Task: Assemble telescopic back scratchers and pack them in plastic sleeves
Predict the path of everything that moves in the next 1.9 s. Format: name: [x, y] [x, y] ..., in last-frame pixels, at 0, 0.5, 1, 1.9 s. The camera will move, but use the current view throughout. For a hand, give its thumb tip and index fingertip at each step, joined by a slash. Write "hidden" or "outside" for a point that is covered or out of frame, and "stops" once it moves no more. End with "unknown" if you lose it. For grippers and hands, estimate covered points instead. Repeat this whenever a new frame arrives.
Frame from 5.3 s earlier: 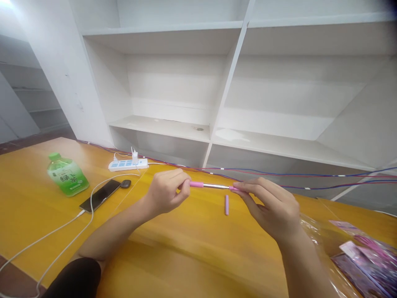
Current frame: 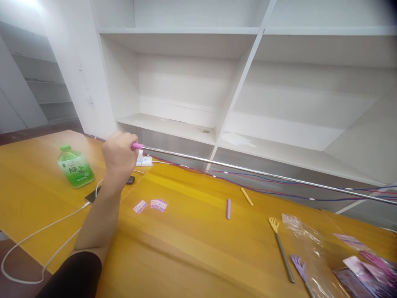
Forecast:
pink telescopic back scratcher: [267, 175] [231, 176] [201, 189] [205, 191]
left hand: [132, 146]/[131, 152] [164, 163]/[167, 169] [182, 179]/[183, 186] [203, 191]/[198, 195]

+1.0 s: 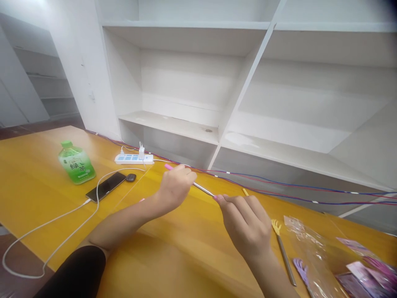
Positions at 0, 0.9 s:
left hand: [184, 178]/[185, 185] [205, 192]/[201, 195]

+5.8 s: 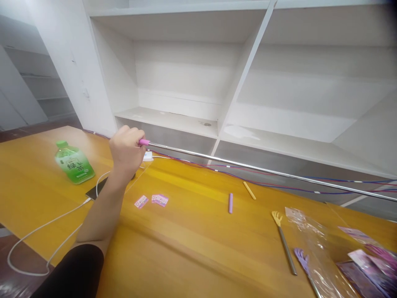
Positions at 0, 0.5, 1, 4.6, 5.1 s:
pink telescopic back scratcher: [267, 171] [267, 173] [238, 170] hidden hidden
clear plastic sleeve: [315, 251] [315, 251] hidden [211, 196] [222, 200]
left hand: [141, 141]/[138, 148] [141, 140]/[137, 150] [172, 160]/[174, 166] unknown

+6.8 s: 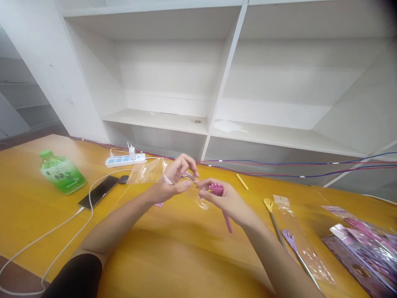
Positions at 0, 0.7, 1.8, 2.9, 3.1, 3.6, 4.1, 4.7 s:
pink telescopic back scratcher: [223, 209] [223, 194] [213, 189] [217, 191] [216, 192] [216, 194] [218, 188] [216, 190]
clear plastic sleeve: [165, 174] [177, 175] [175, 173] [175, 169] [175, 171] [177, 174] [187, 159] [183, 162]
left hand: [191, 182]/[182, 177] [205, 181]/[201, 179] [204, 181]/[206, 182] [206, 184]/[209, 183] [208, 187]/[211, 187] [210, 189]/[216, 190] [203, 177]/[202, 179] [208, 185]/[211, 185]
right hand: [198, 189]/[197, 189] [209, 187]/[209, 176] [208, 187]/[212, 196] [211, 189]/[214, 179] [210, 191]/[213, 188] [210, 191]/[216, 191] [210, 186]/[208, 182] [209, 189]/[211, 189]

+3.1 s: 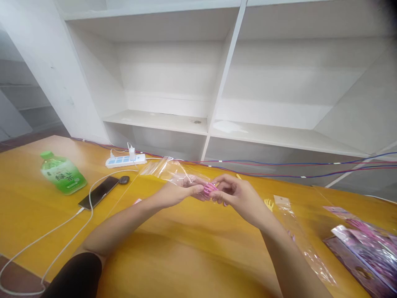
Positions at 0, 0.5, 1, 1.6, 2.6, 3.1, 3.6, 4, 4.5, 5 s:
pink telescopic back scratcher: [215, 192] [215, 194] [217, 188] [215, 190] [212, 186] [207, 197] [194, 199] [193, 199] [194, 196] [195, 195]
clear plastic sleeve: [174, 171] [176, 174] [186, 160] [182, 162] [195, 172] [195, 173] [201, 172] [202, 175] stops
left hand: [206, 187]/[210, 187] [208, 189]/[215, 190] [202, 177]/[201, 179] [207, 186]/[210, 185] [207, 184]/[210, 182] [204, 188]/[204, 190] [203, 182]/[206, 178] [203, 183]/[202, 181] [200, 191]/[201, 188] [202, 179]/[202, 181]
right hand: [209, 191]/[212, 189] [208, 191]/[215, 192] [209, 186]/[207, 182] [207, 189]/[210, 189] [205, 188]/[213, 185] [198, 189]/[199, 188] [201, 186]/[200, 186] stops

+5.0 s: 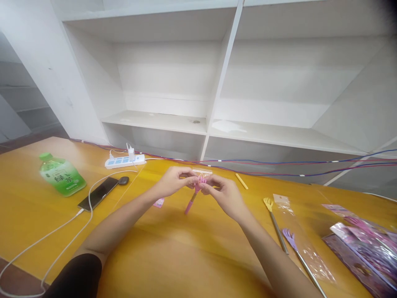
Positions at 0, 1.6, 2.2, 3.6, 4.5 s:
pink telescopic back scratcher: [194, 195] [192, 195] [200, 178] [179, 161] [173, 158]
clear plastic sleeve: [201, 175] [197, 180] [204, 167] [174, 156] [170, 154]
left hand: [201, 179]/[201, 181] [189, 216]/[188, 211] [195, 209]/[192, 207] [200, 176]/[199, 177] [197, 172]/[195, 171]
right hand: [199, 184]/[201, 188] [189, 208]/[188, 211] [193, 194]/[194, 200] [200, 187]/[203, 189] [210, 182]/[206, 172]

